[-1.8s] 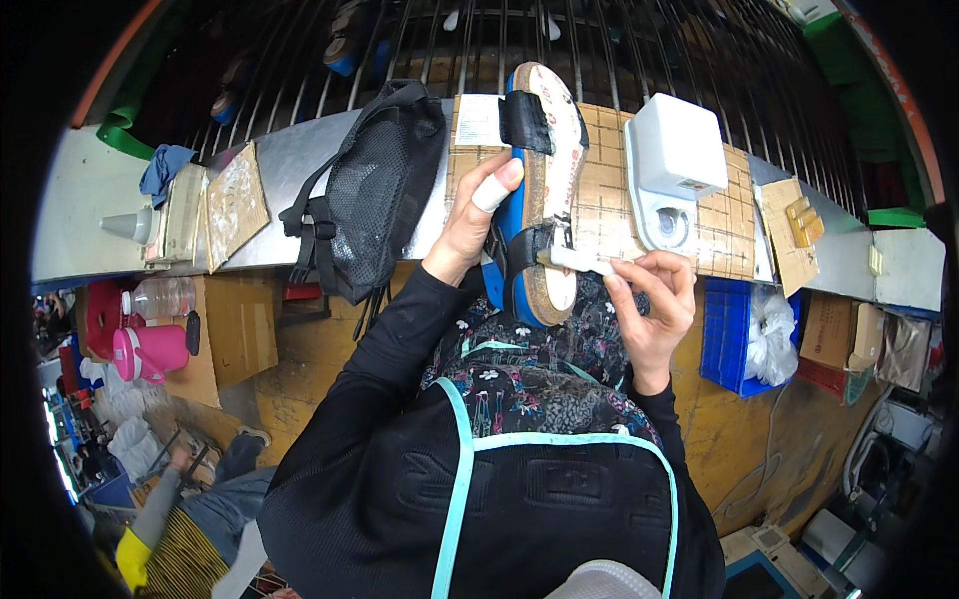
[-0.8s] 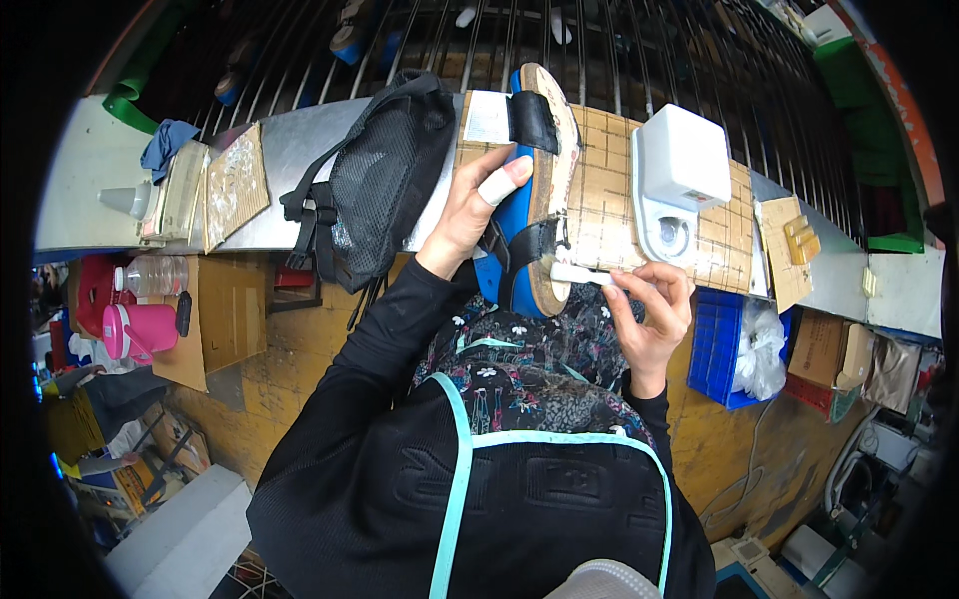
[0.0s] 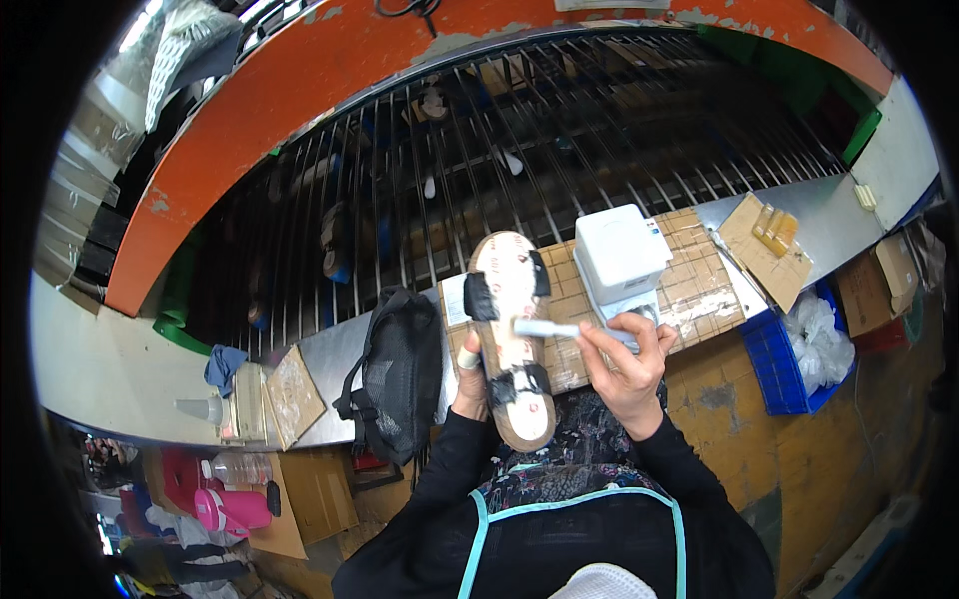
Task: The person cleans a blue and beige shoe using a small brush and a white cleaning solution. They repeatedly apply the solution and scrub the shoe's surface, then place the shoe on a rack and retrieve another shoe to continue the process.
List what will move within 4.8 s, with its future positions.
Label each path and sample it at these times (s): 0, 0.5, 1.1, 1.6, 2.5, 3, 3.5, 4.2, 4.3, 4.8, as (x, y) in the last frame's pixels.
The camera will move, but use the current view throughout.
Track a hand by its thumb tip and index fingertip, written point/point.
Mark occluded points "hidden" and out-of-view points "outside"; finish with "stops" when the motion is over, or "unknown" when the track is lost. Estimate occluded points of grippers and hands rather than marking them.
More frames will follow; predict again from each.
sandal with black straps on blue last: (509, 338) (474, 224) (437, 215) stops
small white brush: (569, 329) (699, 339) (668, 333) (663, 344) (680, 344) stops
left hand: (462, 328)/(507, 298) (440, 227)/(487, 217) (442, 227)/(437, 237) (533, 232)/(522, 221) (507, 240)/(500, 225) (500, 254)/(487, 242) (494, 269)/(481, 254) (471, 268)/(459, 258) (471, 264)/(459, 254) (480, 252)/(470, 243)
right hand: (586, 338)/(593, 321) (698, 347)/(705, 340) (683, 347)/(687, 343) (658, 368)/(679, 341) (700, 423)/(708, 418) (743, 407)/(744, 403) (774, 371)/(771, 372) (801, 344)/(796, 349) (805, 342)/(799, 347) (810, 342)/(805, 340)

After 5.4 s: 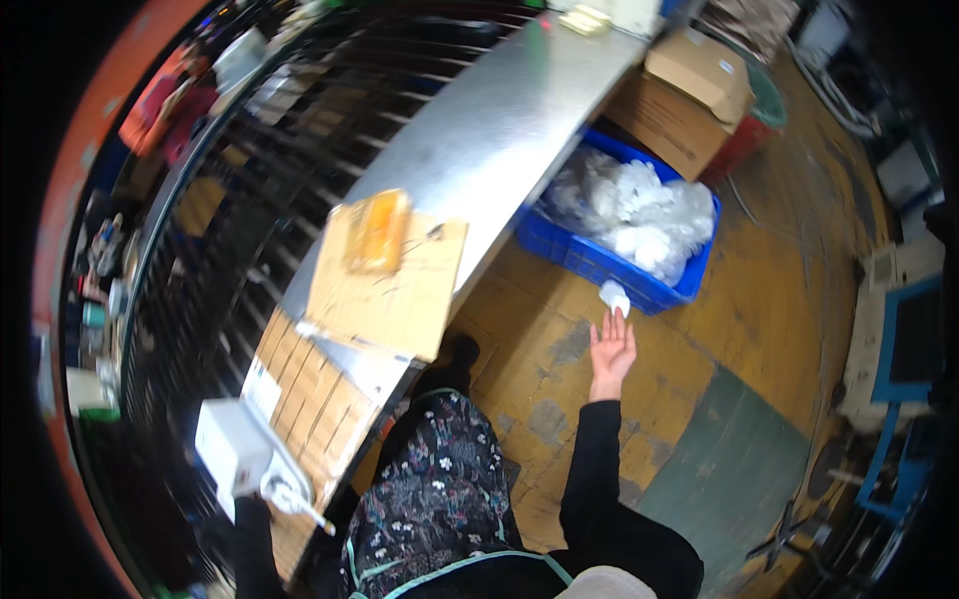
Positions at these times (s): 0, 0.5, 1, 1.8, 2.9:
white foam insole pad: (614, 297) (302, 371) (294, 443) stops
left hand: (238, 438)/(234, 431) (240, 424)/(238, 421) (243, 409)/(244, 407) (249, 411)/(245, 403) (254, 407)/(253, 399)
right hand: (634, 322)/(619, 304) (456, 404)/(400, 367) (416, 445)/(405, 433) (400, 432)/(404, 402) (397, 465)/(406, 455)

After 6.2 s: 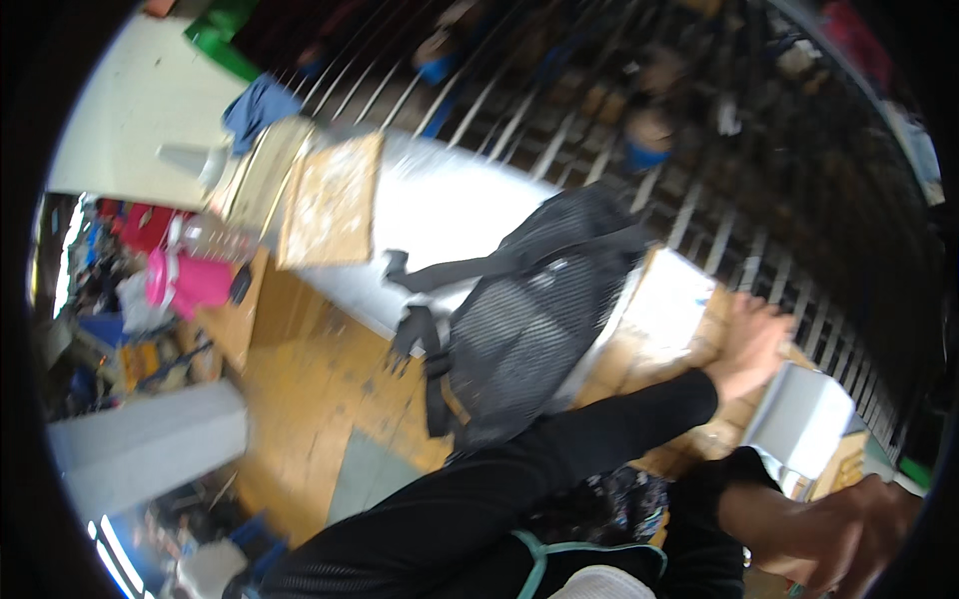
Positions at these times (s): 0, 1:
left hand: (778, 344)/(783, 327) (784, 322)/(787, 308)

